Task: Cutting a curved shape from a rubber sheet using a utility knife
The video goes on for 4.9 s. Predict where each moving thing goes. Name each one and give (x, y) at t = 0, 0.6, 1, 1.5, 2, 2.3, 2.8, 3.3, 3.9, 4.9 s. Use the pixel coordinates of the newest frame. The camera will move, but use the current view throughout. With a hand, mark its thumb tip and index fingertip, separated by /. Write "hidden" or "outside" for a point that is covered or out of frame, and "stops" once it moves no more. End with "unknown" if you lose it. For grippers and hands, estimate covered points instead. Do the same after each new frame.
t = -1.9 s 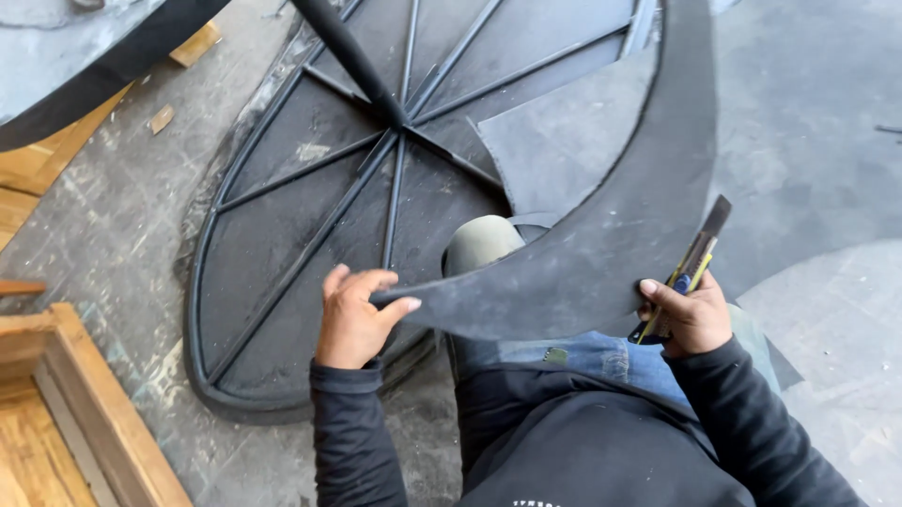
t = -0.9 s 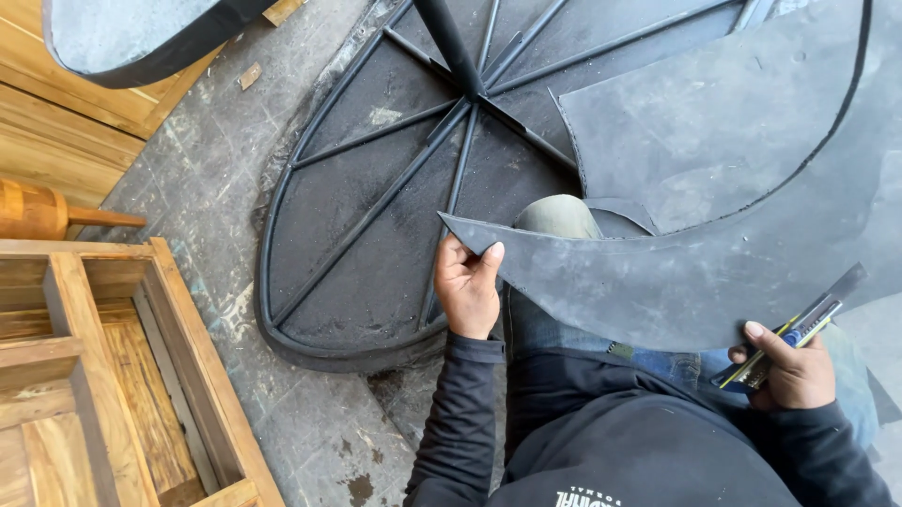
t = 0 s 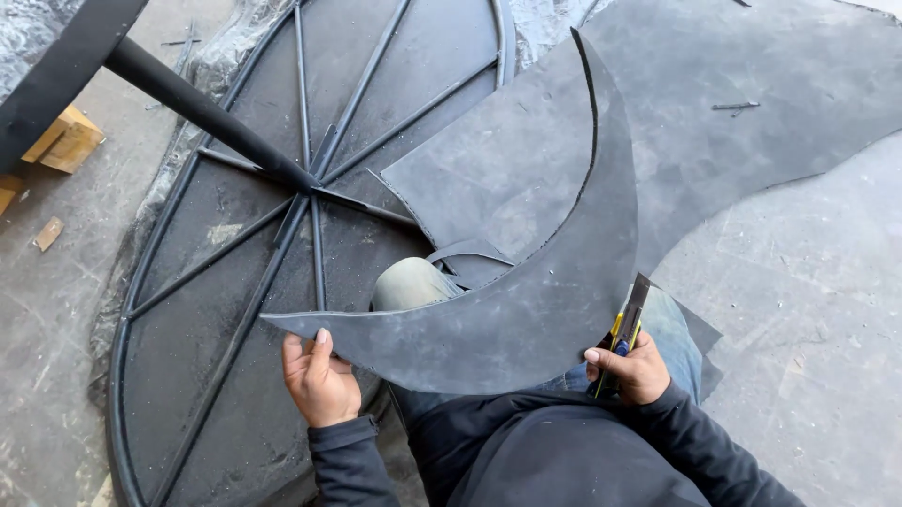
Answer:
crescent-shaped rubber piece: (557, 303) (562, 294) (572, 296) (568, 304) (579, 304) (585, 306) (561, 328) (483, 387) (480, 457) (541, 415)
yellow and black utility knife: (623, 331) (618, 335) (621, 334) (623, 341) (642, 333) (659, 334) (658, 338) (722, 317) (531, 246) (532, 200)
left hand: (322, 337)/(314, 324) (319, 340)/(308, 319) (322, 344)/(315, 324) (320, 340)/(311, 332) (341, 333)/(334, 316) (357, 333)/(346, 313) (341, 327)/(349, 319) (324, 305)/(331, 292) (426, 322)/(448, 290) (512, 249)/(537, 236)
right hand: (592, 356)/(605, 345) (581, 364)/(590, 355) (585, 363)/(591, 355) (580, 364)/(596, 369) (612, 354)/(614, 354) (627, 350)/(630, 350) (637, 344)/(634, 341) (741, 276)/(720, 273) (545, 196)/(508, 215) (554, 188)/(518, 211)

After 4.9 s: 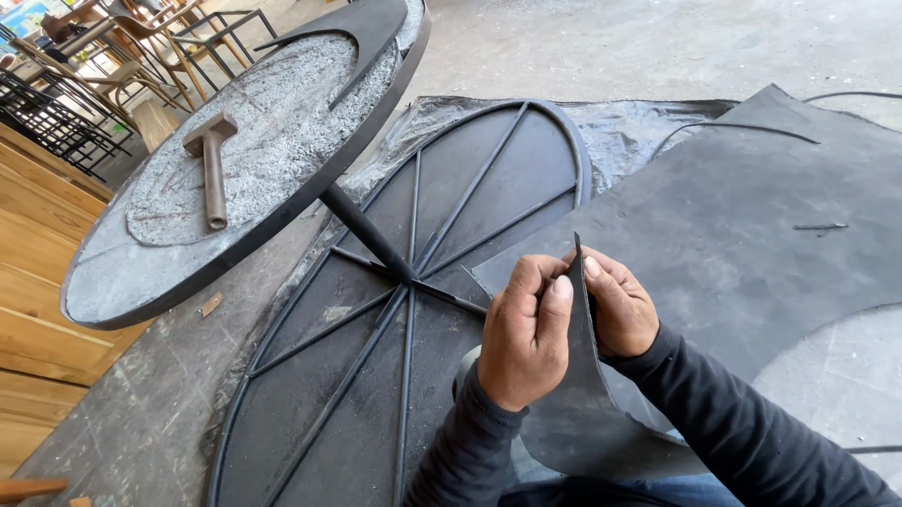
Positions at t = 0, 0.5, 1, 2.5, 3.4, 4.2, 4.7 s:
left hand: (556, 276)/(572, 275) (553, 275)/(563, 279) (553, 274)/(565, 279) (559, 277)/(566, 289) (554, 271)/(558, 285) stops
right hand: (589, 262)/(565, 280) (586, 258)/(561, 268) (589, 261)/(567, 274) (600, 304)/(576, 305) (592, 296)/(573, 300) (590, 297)/(571, 300) (592, 309)/(575, 314)

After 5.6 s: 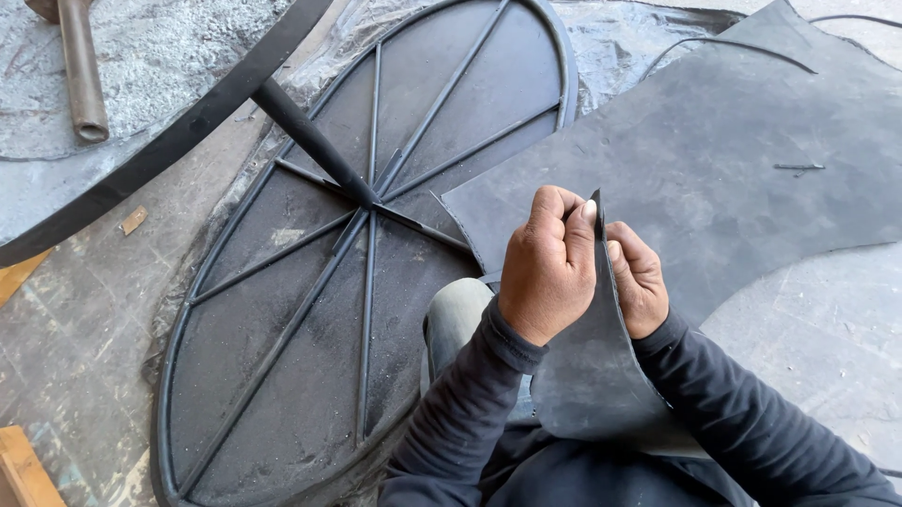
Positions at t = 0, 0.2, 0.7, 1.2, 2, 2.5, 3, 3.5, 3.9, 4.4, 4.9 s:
yellow and black utility knife: hidden hidden hidden (599, 241) (605, 240) (606, 240) (601, 247) (598, 252) (593, 256) (597, 262) (601, 255)
left hand: (582, 203)/(584, 221) (582, 200)/(583, 219) (577, 197)/(577, 217) (570, 227)/(569, 255) (581, 227)/(577, 248) (582, 225)/(578, 245) (579, 224)/(576, 245) (577, 222)/(572, 243) (571, 222)/(567, 244) (575, 248)/(569, 269) (586, 246)/(574, 260)
right hand: (609, 244)/(581, 248) (608, 247)/(583, 251) (606, 257)/(588, 271) (609, 259)/(588, 262) (612, 255)/(591, 263) (612, 262)/(593, 271) (610, 268)/(594, 281) (605, 273)/(591, 289) (605, 281)/(591, 297) (606, 280)/(597, 296) (610, 263)/(601, 280)

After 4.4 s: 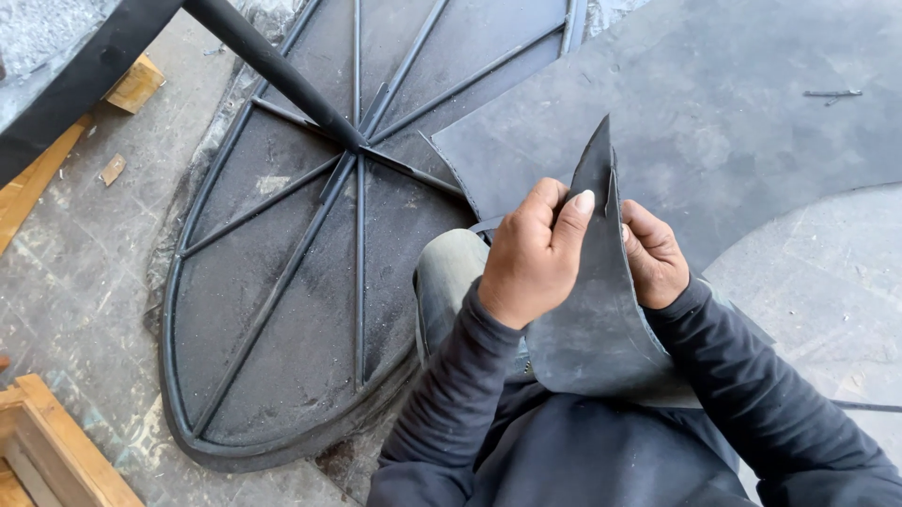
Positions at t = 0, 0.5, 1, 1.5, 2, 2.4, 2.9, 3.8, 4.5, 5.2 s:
crescent-shaped rubber piece: (595, 338) (603, 338) (602, 341) (598, 340) (598, 343) (594, 346) (591, 348) (580, 348) (581, 345) (530, 345)
yellow and black utility knife: (607, 206) (613, 198) (612, 212) (610, 226) (609, 239) (607, 247) (604, 255) (601, 272) (582, 260) (501, 212)
left hand: (583, 196)/(575, 220) (596, 194)/(581, 209) (594, 193)/(582, 213) (593, 192)/(582, 216) (590, 196)/(580, 219) (590, 195)/(580, 220) (587, 195)/(578, 220) (582, 195)/(576, 223) (562, 223)/(552, 240) (489, 200)/(482, 219)
right hand: (617, 226)/(605, 244) (623, 207)/(611, 226) (623, 223)/(609, 240) (620, 239)/(603, 250) (620, 252)/(598, 254) (619, 261)/(594, 257) (614, 271)/(595, 272) (614, 283)/(596, 288) (598, 273)/(587, 273) (508, 213)/(508, 226)

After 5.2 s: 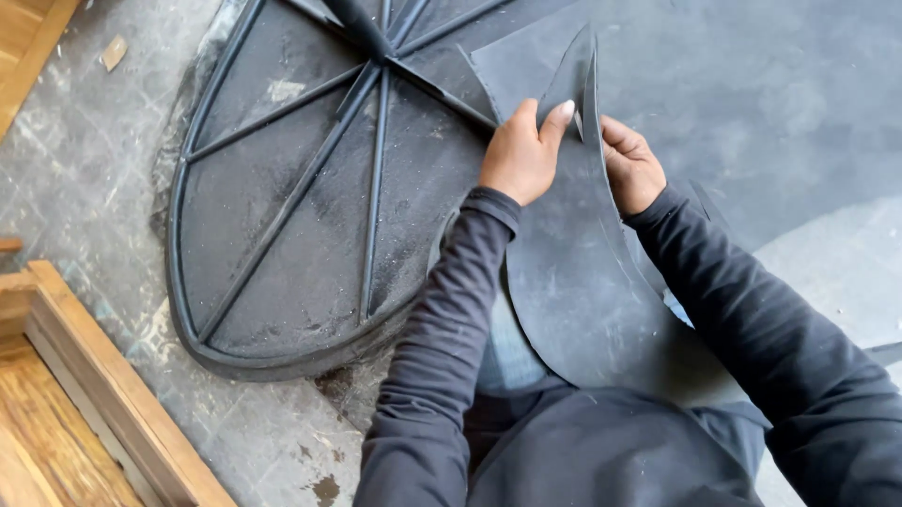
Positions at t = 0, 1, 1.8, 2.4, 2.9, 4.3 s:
crescent-shaped rubber piece: (585, 303) (559, 297) (561, 298) (559, 298) (552, 294) (549, 294)
yellow and black utility knife: (579, 127) (552, 147) (557, 156) (557, 165) (552, 170) (552, 189)
left hand: (569, 109)/(545, 129) (519, 121)/(513, 141) (517, 121)/(512, 148) (514, 119)/(511, 147) (509, 122)/(503, 152) (507, 121)/(503, 150)
right hand: (589, 131)/(585, 149) (564, 155)/(553, 158) (571, 168)/(553, 155) (573, 177)/(554, 168) (561, 179)/(544, 167) (561, 197)/(544, 187)

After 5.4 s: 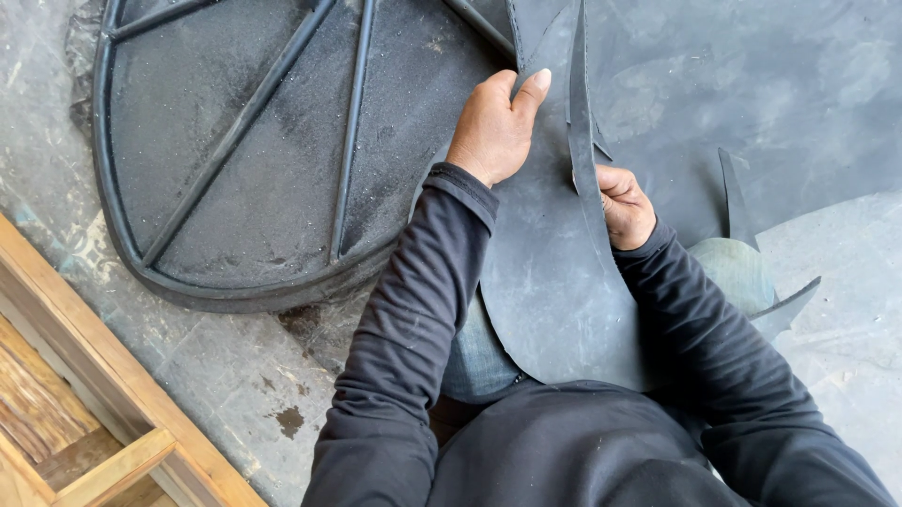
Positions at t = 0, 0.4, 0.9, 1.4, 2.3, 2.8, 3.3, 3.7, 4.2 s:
yellow and black utility knife: (575, 182) (572, 185) (570, 195) (569, 200) (558, 132) (559, 128) (570, 135) (573, 138) (576, 145)
left hand: (540, 79)/(518, 117) (537, 79)/(517, 117) (531, 77)/(513, 116) (529, 72)/(505, 113) (529, 65)/(477, 84) (540, 65)/(489, 94) stops
right hand: (584, 192)/(567, 184) (583, 197)/(567, 189) (582, 207)/(568, 199) (580, 212)/(567, 207) (574, 155)/(556, 136) (573, 142)/(557, 124) (581, 157)/(569, 134) (585, 163)/(573, 138) (587, 171)/(577, 145)

